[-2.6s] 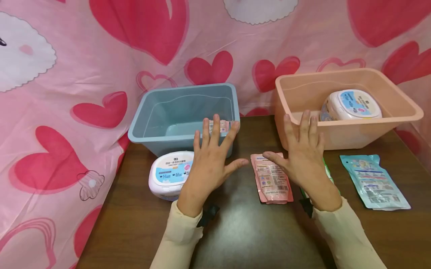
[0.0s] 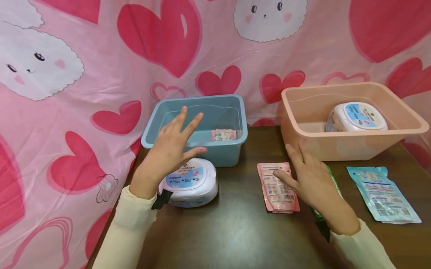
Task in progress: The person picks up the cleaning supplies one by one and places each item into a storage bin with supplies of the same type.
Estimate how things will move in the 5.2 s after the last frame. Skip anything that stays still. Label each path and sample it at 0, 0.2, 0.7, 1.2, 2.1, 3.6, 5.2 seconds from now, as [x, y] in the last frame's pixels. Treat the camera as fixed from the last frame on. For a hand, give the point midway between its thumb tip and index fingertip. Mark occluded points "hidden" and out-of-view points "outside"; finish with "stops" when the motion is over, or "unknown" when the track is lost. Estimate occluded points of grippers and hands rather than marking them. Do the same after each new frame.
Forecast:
right hand: [283, 160] [282, 163] [284, 171] [285, 176] [305, 176] unknown

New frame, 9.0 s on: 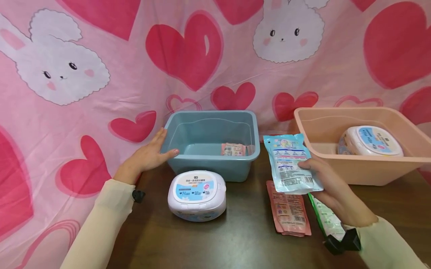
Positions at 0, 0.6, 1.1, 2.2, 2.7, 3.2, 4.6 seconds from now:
teal refill pouch: [292, 164] [278, 151] [267, 140] [259, 131] [257, 129] [231, 150] [231, 150]
right hand: [301, 152] [286, 144] [274, 132] [264, 121] [262, 117] [265, 118] [314, 162]

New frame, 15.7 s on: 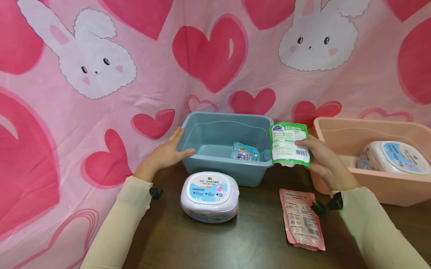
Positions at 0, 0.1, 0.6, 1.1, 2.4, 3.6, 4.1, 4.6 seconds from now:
green and white refill pouch: [290, 144] [290, 144] [284, 142] [280, 136] [254, 148] stops
right hand: [296, 135] [295, 135] [289, 133] [287, 128] [283, 118] [298, 173] [316, 201] [312, 211]

